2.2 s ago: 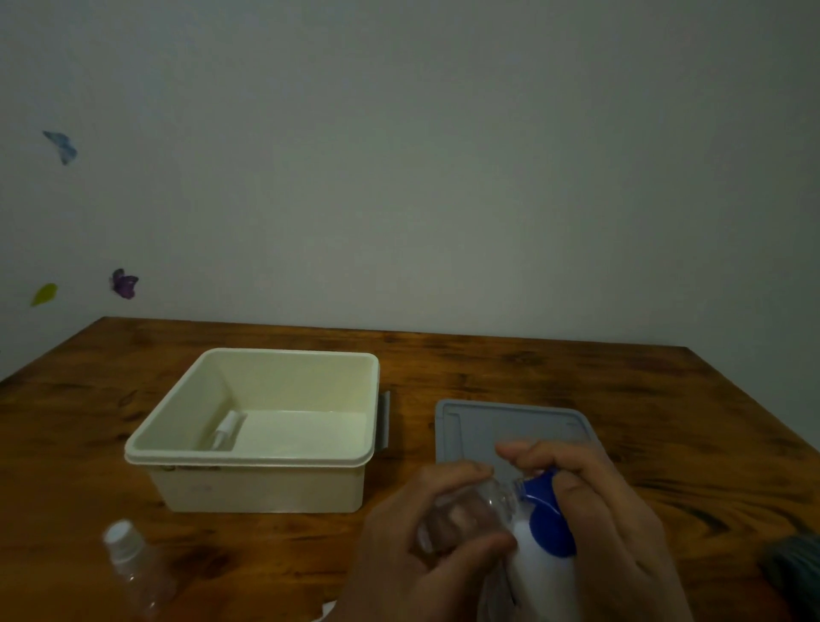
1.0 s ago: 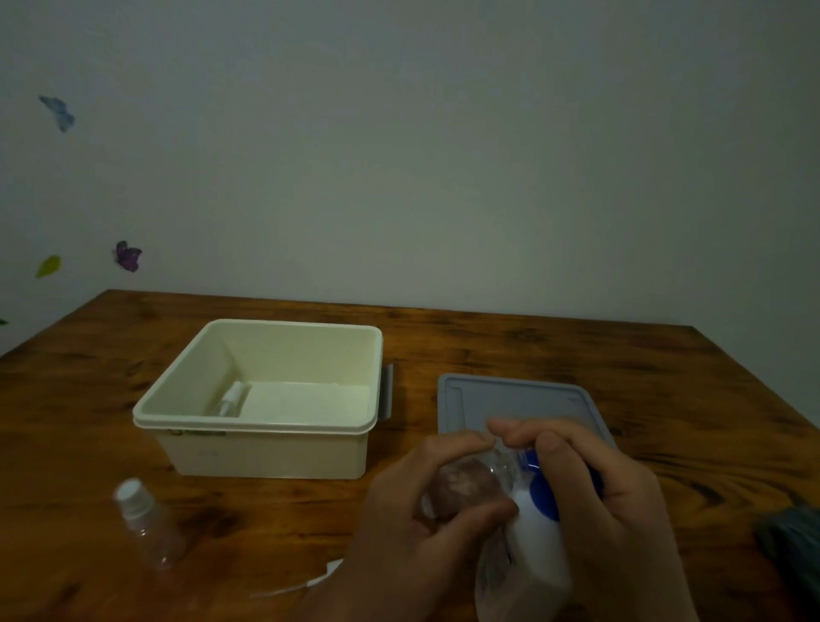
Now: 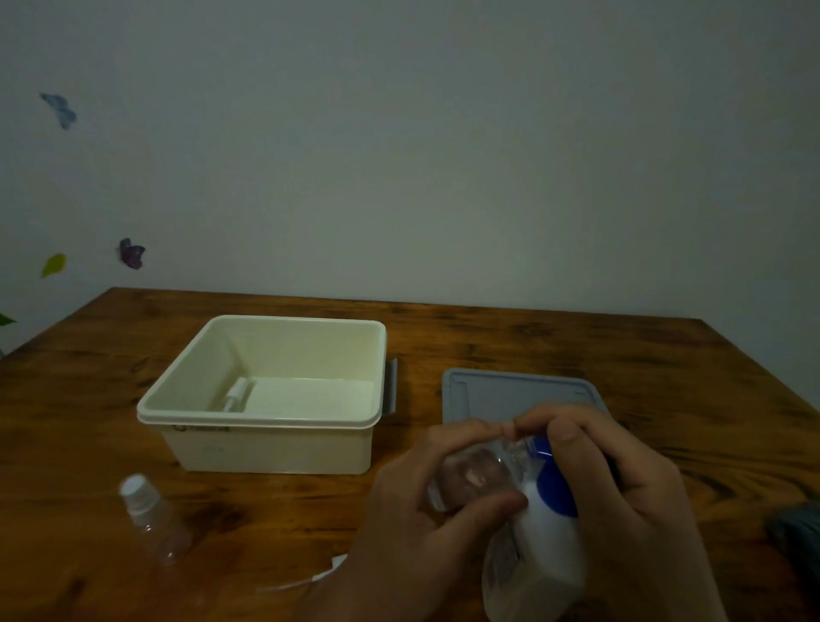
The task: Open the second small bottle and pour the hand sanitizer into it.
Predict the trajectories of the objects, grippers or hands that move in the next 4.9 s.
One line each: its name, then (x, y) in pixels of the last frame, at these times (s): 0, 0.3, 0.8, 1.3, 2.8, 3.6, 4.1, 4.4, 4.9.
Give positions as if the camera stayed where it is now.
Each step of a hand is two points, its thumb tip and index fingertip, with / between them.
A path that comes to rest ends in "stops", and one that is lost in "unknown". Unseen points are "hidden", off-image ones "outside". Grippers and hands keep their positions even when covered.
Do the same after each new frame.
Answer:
white sanitizer bottle with blue pump: (534, 541) (538, 547) (537, 549) (542, 546) (543, 551) stops
right hand: (569, 426)/(512, 408) (566, 436)/(510, 424) (566, 437)/(512, 425) (573, 433)/(513, 422) (566, 442)/(514, 418) (560, 434)/(517, 429) (570, 445)/(515, 427) (575, 441)/(522, 410) (576, 443)/(524, 413)

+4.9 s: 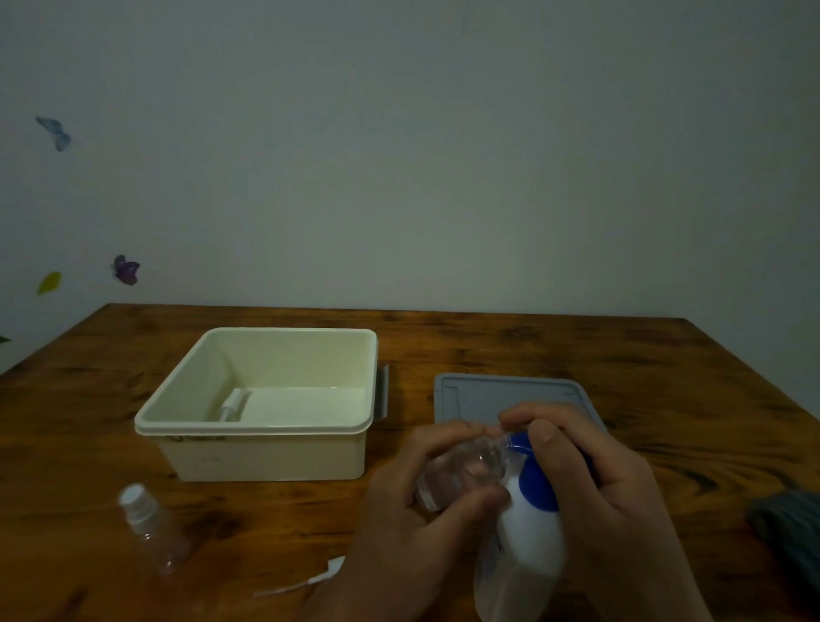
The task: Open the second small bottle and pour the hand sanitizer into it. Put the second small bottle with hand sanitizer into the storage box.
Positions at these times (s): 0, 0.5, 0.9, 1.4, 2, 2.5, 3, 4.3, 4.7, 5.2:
small clear plastic bottle: (461, 472) (462, 472) (461, 474) (465, 471) (465, 471) (461, 470) (464, 471) (473, 482) (460, 474) (416, 449)
left hand: (515, 510)/(500, 420) (516, 508)/(501, 419) (513, 515)/(500, 420) (516, 515)/(501, 418) (518, 514)/(502, 420) (521, 518)/(501, 424) (515, 512)/(500, 423) (522, 514)/(506, 443) (514, 498)/(490, 436) (459, 464)/(438, 417)
right hand: (546, 439)/(500, 412) (539, 441)/(499, 407) (545, 433)/(488, 413) (546, 431)/(499, 402) (548, 432)/(502, 408) (553, 435)/(499, 405) (552, 441)/(509, 402) (545, 440)/(510, 415) (553, 423)/(514, 380) (549, 450)/(537, 372)

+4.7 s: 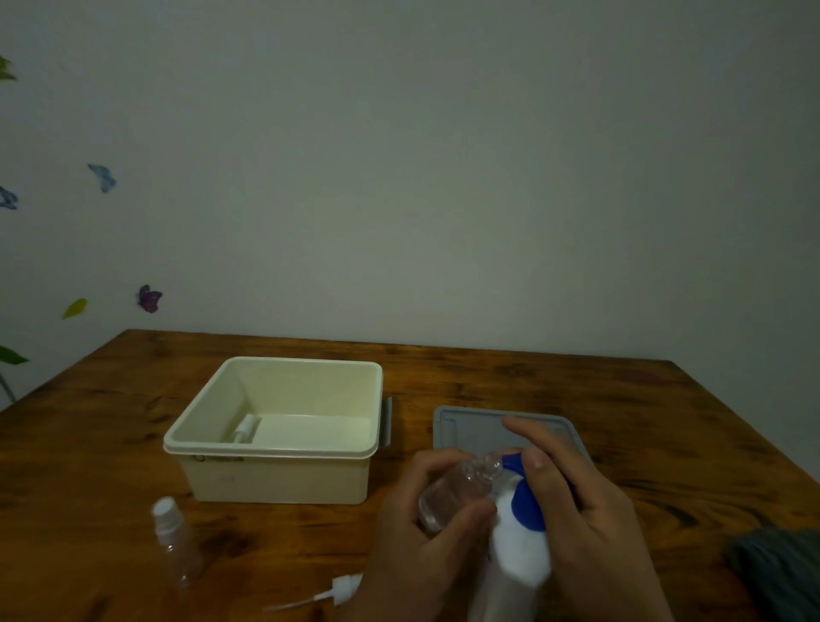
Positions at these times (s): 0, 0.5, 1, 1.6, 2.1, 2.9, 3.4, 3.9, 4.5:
small clear plastic bottle: (456, 492) (419, 469) (258, 551) (241, 573) (243, 573) (245, 587) (232, 600) (239, 593) (247, 592)
white spray cap with tube: (345, 589) (345, 589) (345, 589) (344, 582) (342, 520) (272, 549) (261, 561) (264, 554) (279, 557)
left hand: (502, 514)/(482, 459) (456, 483)/(438, 442) (293, 557)/(267, 515) (276, 577)/(255, 536) (275, 571)/(256, 536) (285, 580)/(269, 543) (281, 585)/(271, 549) (284, 584)/(270, 545) (289, 585)/(279, 550)
right hand: (533, 448)/(502, 411) (527, 467)/(521, 405) outside/(313, 598) (311, 586)/(313, 559) (321, 549)/(323, 507) (236, 575)/(217, 486) (190, 618)/(236, 488) (228, 593)/(247, 517) (251, 606)/(248, 544)

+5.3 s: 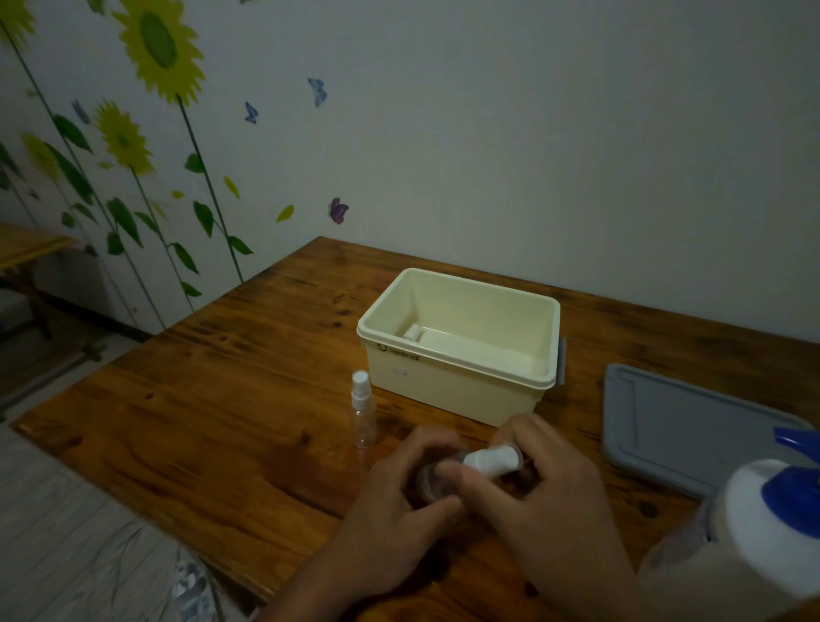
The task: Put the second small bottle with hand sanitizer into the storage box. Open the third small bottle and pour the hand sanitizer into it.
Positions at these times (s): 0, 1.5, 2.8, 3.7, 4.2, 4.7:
small clear plastic bottle: (438, 480) (476, 406) hidden (420, 342) stops
white spray cap with tube: (491, 462) (525, 353) hidden (425, 331) stops
small clear plastic bottle: (364, 422) (364, 422) (364, 422) (364, 422) (369, 427) (486, 441)
white spray cap with tube: (361, 385) (361, 385) (361, 385) (361, 385) (378, 392) (542, 433)
left hand: (473, 489)/(476, 456) (537, 429)/(528, 350) (397, 279)/(413, 278) (348, 296)/(356, 288) (397, 432)/(392, 402) (512, 458)/(515, 411)
right hand: (448, 485)/(477, 460) (486, 369)/(483, 366) (421, 325)/(432, 352) (418, 259)/(419, 275) (411, 413)/(417, 403) (542, 405)/(531, 443)

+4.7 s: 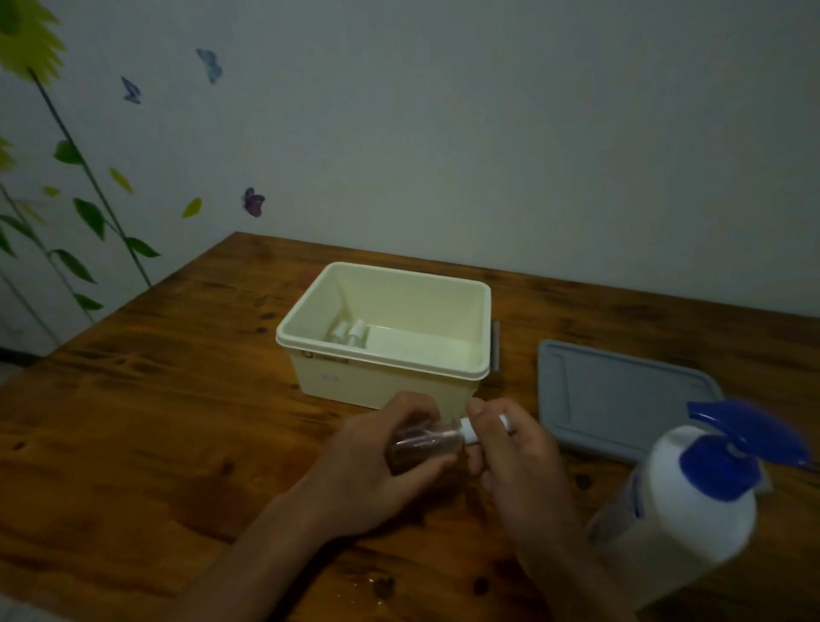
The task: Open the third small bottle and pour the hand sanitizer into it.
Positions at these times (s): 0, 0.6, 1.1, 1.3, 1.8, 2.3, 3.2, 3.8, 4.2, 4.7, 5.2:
small clear plastic bottle: (425, 442) (409, 433) (409, 432) (408, 433) (379, 408) (326, 370) (337, 377) (392, 398) (562, 404) (591, 406) (625, 426)
white spray cap with tube: (479, 428) (464, 439) (475, 436) (470, 437) (496, 424) (452, 464) (445, 479) (479, 468) stops
white sanitizer bottle with blue pump: (676, 516) (676, 516) (676, 516) (676, 516) (676, 516) (676, 516) (676, 516) (676, 516) (715, 557) (695, 527) (689, 524)
left hand: (451, 459)/(451, 409) (434, 451)/(429, 420) (434, 453)/(429, 417) (434, 456)/(430, 418) (405, 417)/(397, 389) (351, 375)/(341, 351) (359, 379)/(349, 355) (426, 416)/(411, 382) (612, 425)/(588, 380) (641, 443)/(625, 383) (689, 470)/(673, 400)
right hand: (476, 400)/(468, 441) (457, 420)/(454, 442) (445, 439)/(451, 427) (454, 423)/(451, 426) (466, 428)/(476, 412) (430, 472)/(439, 462) (420, 487)/(425, 466) (448, 462)/(443, 430) (728, 413)/(703, 374) (748, 396)/(694, 384) (784, 396)/(717, 361)

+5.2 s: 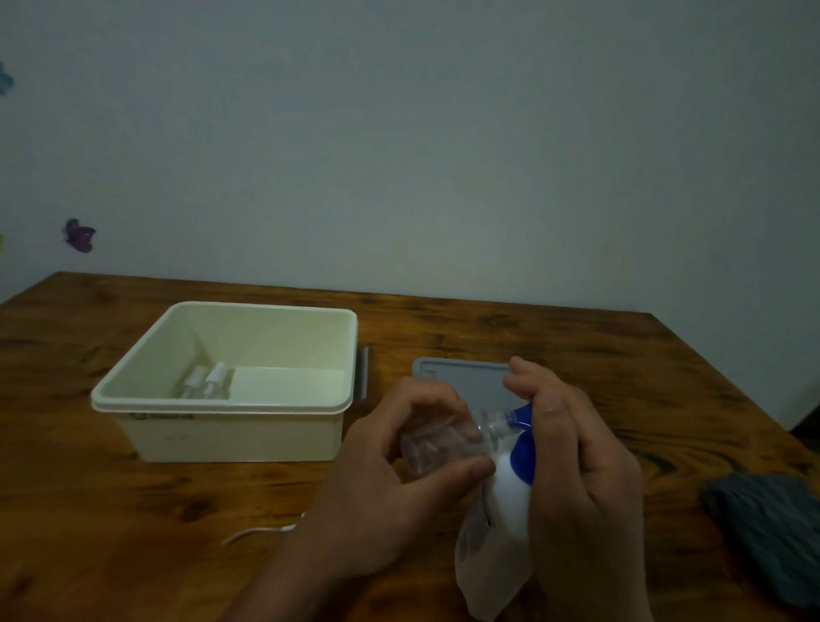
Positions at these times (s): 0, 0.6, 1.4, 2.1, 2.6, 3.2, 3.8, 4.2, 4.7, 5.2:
small clear plastic bottle: (451, 441) (461, 449) (457, 447) (457, 453) (458, 456) stops
white sanitizer bottle with blue pump: (501, 523) (510, 521) (509, 522) (508, 526) (510, 528) stops
left hand: (500, 472)/(479, 412) (500, 469)/(486, 411) (505, 471)/(490, 412) (513, 482)/(492, 418) (506, 475)/(491, 418) (506, 473)/(485, 421) (512, 490)/(488, 422) (511, 486)/(484, 427) (513, 484)/(488, 419) (511, 483)/(494, 424)
right hand: (553, 395)/(510, 371) (560, 401)/(532, 363) (563, 408)/(513, 393) (552, 407)/(511, 391) (554, 409)/(517, 383) (563, 417)/(515, 399) (558, 423)/(517, 407) (552, 431)/(510, 422) (557, 424)/(514, 409) (559, 428)/(518, 408)

